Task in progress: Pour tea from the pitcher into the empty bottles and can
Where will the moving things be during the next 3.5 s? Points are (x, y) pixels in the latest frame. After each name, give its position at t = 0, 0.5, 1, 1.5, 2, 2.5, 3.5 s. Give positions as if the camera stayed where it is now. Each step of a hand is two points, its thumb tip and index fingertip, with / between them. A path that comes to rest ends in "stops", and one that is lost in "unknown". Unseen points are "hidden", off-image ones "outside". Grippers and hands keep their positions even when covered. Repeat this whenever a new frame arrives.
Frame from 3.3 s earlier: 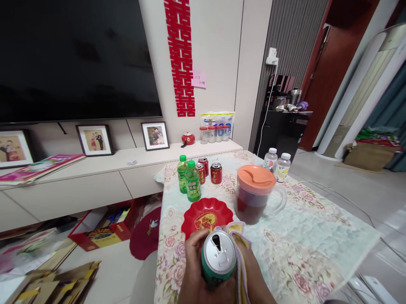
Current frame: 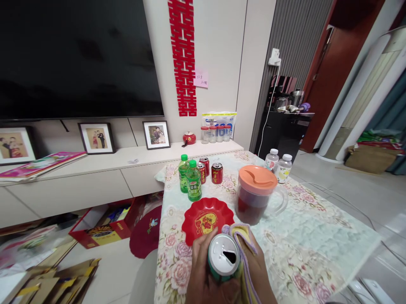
open green drink can: (224, 262) (227, 266) (222, 256) (218, 265) (223, 273) (208, 260) (218, 265)
yellow cloth with purple trim: (246, 260) (247, 259) (244, 258) (241, 258) (248, 268) (231, 256) (236, 253)
left hand: (231, 279)/(215, 234) (230, 290)/(220, 241) (219, 268)/(212, 233) (228, 283)/(216, 237) (231, 294)/(217, 245) (215, 265)/(198, 233) (229, 274)/(214, 238)
right hand: (233, 235)/(229, 235) (236, 244)/(233, 231) unknown

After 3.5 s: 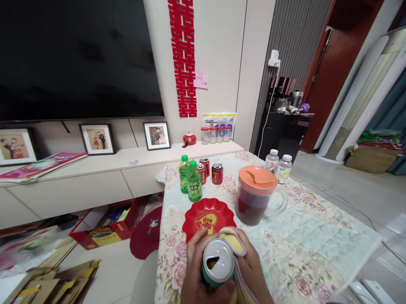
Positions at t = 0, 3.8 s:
open green drink can: (218, 265) (208, 249)
yellow cloth with purple trim: (237, 253) (236, 274)
left hand: (230, 274)/(214, 239) (217, 248)/(197, 230)
right hand: (224, 243)/(224, 235) (223, 253)/(213, 249)

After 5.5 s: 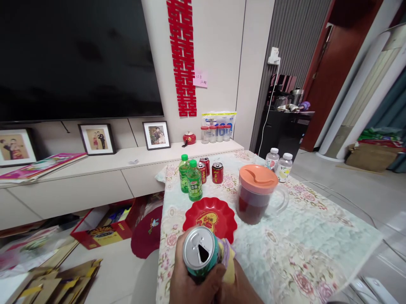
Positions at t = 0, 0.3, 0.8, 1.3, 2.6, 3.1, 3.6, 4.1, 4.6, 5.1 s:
open green drink can: (202, 255) (205, 252) (200, 239) (219, 251) (214, 245) (222, 254) (213, 242) (214, 250) (223, 265) (226, 248)
yellow cloth with purple trim: (227, 262) (229, 265) (239, 266) (241, 261) (236, 256) (244, 257) (233, 260) (233, 258) (240, 263) (238, 277)
left hand: (218, 254)/(195, 232) (223, 252)/(199, 231) (218, 242)/(194, 220) (238, 259)/(217, 232) (220, 254)/(205, 227) (237, 280)/(219, 237) (226, 247)/(203, 222) (226, 250)/(212, 229) (235, 261)/(225, 243) (215, 256)/(229, 253)
right hand: (207, 278)/(198, 251) (218, 274)/(211, 252) (228, 248)/(224, 240) (240, 245)/(229, 227) (235, 249)/(232, 228) (246, 241)/(237, 225) (233, 242)/(227, 229) (231, 265)/(221, 239) (238, 263)/(228, 255) (232, 271)/(223, 260)

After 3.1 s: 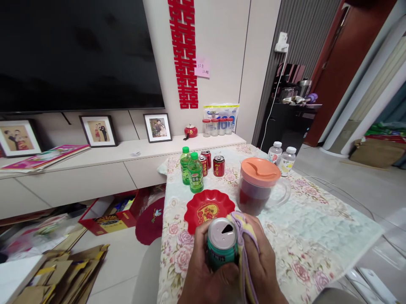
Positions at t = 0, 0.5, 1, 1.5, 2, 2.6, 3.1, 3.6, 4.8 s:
open green drink can: (222, 243) (213, 232) (214, 239) (223, 253) (226, 238) (230, 221) (234, 225) (230, 226) (233, 225)
yellow cloth with purple trim: (244, 247) (233, 249) (233, 247) (239, 251) (237, 264) (253, 240) (253, 233) (250, 232) (252, 257)
left hand: (237, 267)/(219, 227) (226, 237)/(204, 213) (226, 240)/(213, 220) (235, 250)/(225, 233) (215, 245)/(229, 242) (246, 231)/(227, 203) (237, 237)/(228, 207) stops
right hand: (246, 231)/(237, 216) (234, 233)/(227, 220) (231, 253)/(221, 229) (237, 252)/(229, 244) (232, 259)/(223, 248) (254, 218)/(250, 203) (256, 222)/(252, 206) (250, 229)/(250, 210) (250, 222)/(246, 214)

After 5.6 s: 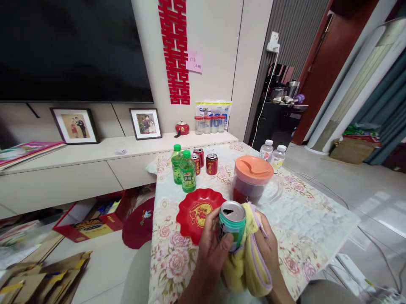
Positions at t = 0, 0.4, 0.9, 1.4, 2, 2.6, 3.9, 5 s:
open green drink can: (232, 225) (227, 223) (229, 222) (232, 228) (223, 222) (228, 228) (238, 234) (236, 235)
yellow cloth with purple trim: (247, 255) (242, 250) (248, 242) (249, 253) (241, 246) (252, 249) (254, 266) (250, 262)
left hand: (231, 235)/(224, 210) (226, 228)/(216, 206) (235, 233)/(223, 212) (231, 236)/(221, 209) (229, 229)/(212, 206) (230, 238)/(219, 209) (239, 247)/(230, 214) (247, 254)/(230, 215)
right hand: (251, 218)/(246, 208) (245, 232)/(245, 219) (246, 232)/(248, 215) (251, 213)/(246, 205) (240, 245)/(242, 225) (254, 211)/(247, 204) (255, 215)/(250, 207) (254, 214)/(241, 208)

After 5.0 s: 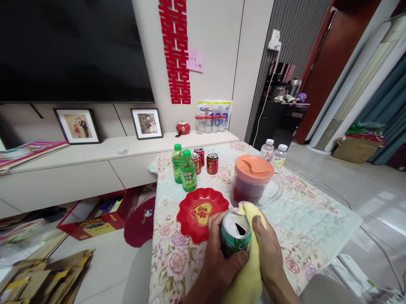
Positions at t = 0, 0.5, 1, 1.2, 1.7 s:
open green drink can: (235, 235) (228, 227) (224, 224) (229, 231) (236, 239)
yellow cloth with purple trim: (249, 262) (241, 254) (238, 247) (245, 253) hidden
left hand: (246, 253)/(229, 214) (235, 237)/(218, 210) (228, 234)/(217, 212) (237, 246)/(223, 215) (246, 255)/(227, 218)
right hand: (253, 214)/(241, 207) (247, 226)/(242, 209) (241, 243)/(245, 215) (252, 227)/(247, 208) unknown

